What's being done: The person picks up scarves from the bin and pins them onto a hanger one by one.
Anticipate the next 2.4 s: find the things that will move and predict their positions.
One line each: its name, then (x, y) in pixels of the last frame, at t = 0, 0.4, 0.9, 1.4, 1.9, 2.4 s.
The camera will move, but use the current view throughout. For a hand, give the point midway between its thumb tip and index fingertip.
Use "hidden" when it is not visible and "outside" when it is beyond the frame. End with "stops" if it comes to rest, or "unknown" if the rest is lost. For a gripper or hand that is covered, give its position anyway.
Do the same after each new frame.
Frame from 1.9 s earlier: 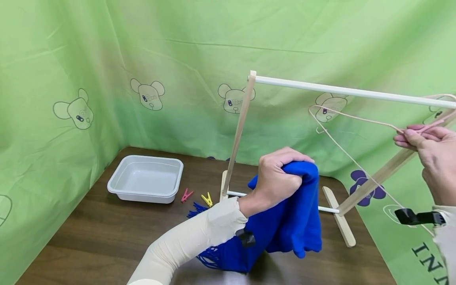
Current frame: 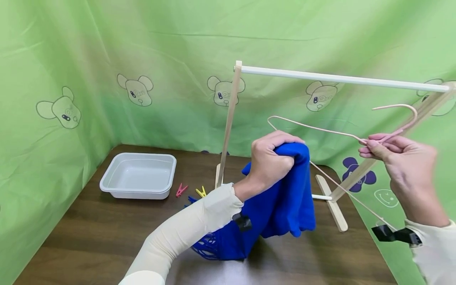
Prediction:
blue fringed scarf: (273, 203) (279, 203) (287, 200) (299, 199) (310, 197) (315, 198)
pink wire hanger: (361, 147) (356, 149) (349, 151) (346, 152) (353, 152) (353, 153)
left hand: (307, 146) (315, 142) (326, 135) (339, 133) (356, 131) (356, 130)
right hand: (379, 140) (374, 142) (366, 144) (363, 146) stops

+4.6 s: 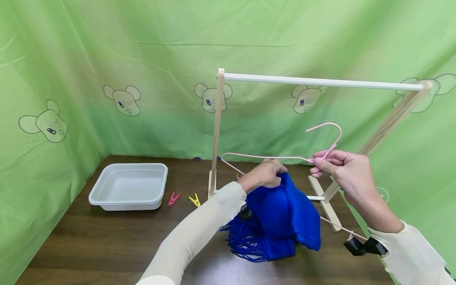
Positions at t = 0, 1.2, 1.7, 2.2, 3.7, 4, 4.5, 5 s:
blue fringed scarf: (279, 214) (276, 220) (276, 217) (285, 219) (293, 207) (289, 204) (287, 206) (286, 209)
pink wire hanger: (309, 165) (303, 164) (295, 166) (298, 168) (337, 159) (335, 163) (327, 167) (322, 164)
left hand: (294, 175) (305, 215) (309, 189) (315, 195) (286, 178) (283, 162) (277, 165) (278, 161)
right hand: (326, 159) (318, 158) (310, 160) (313, 162) (355, 153) (353, 158) (344, 162) (339, 158)

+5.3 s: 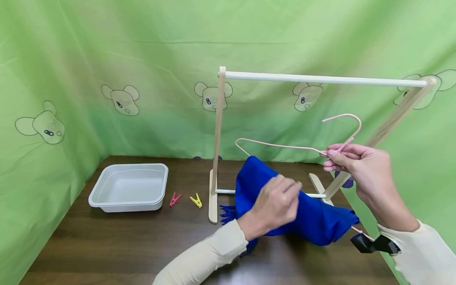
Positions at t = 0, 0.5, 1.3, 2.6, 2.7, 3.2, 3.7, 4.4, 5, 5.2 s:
blue fringed scarf: (296, 210) (281, 199) (282, 205) (296, 218) (296, 217) (311, 211) (314, 211) (298, 218) (296, 218) hidden
pink wire hanger: (322, 159) (317, 158) (305, 167) (327, 165) (333, 161) (358, 146) (368, 143) (338, 163) (337, 164) hidden
left hand: (309, 186) (331, 208) (327, 200) (275, 178) (264, 173) (280, 185) (287, 192) (285, 166) (276, 160) unknown
right hand: (340, 151) (334, 149) (322, 160) (345, 158) (352, 155) (380, 137) (390, 134) (359, 157) (357, 158) unknown

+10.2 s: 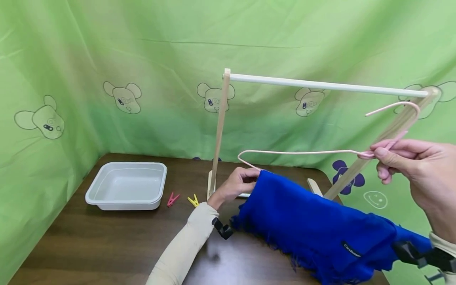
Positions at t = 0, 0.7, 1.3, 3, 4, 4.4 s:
blue fringed scarf: (319, 230) (318, 229) (311, 225) (289, 221) (298, 226) (298, 226)
pink wire hanger: (361, 160) (370, 162) (351, 160) (316, 169) (327, 170) (331, 170)
right hand: (385, 150) (395, 152) (375, 153) (335, 162) (347, 165) (349, 164)

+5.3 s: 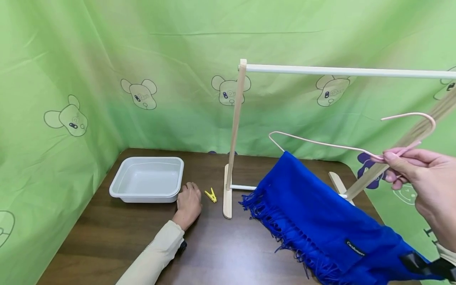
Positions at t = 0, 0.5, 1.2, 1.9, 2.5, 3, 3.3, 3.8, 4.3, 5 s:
blue fringed scarf: (329, 222) (332, 223) (330, 223) (328, 224) (328, 226) (330, 227) (331, 226) (335, 227) stops
pink wire hanger: (374, 163) (377, 165) (369, 168) (365, 170) (362, 171) (362, 168) (364, 165) stops
red clothespin: hidden hidden hidden (211, 190) (227, 190) (247, 192) (251, 193) (254, 194) (265, 186) (277, 176)
left hand: (207, 193) (204, 188) (207, 198) (225, 193) (241, 193) (259, 194) (264, 196) (268, 197) (279, 187) (290, 178)
right hand: (397, 154) (400, 156) (392, 160) (386, 165) (381, 165) (381, 163) (383, 161) (385, 157) (388, 158) (386, 161)

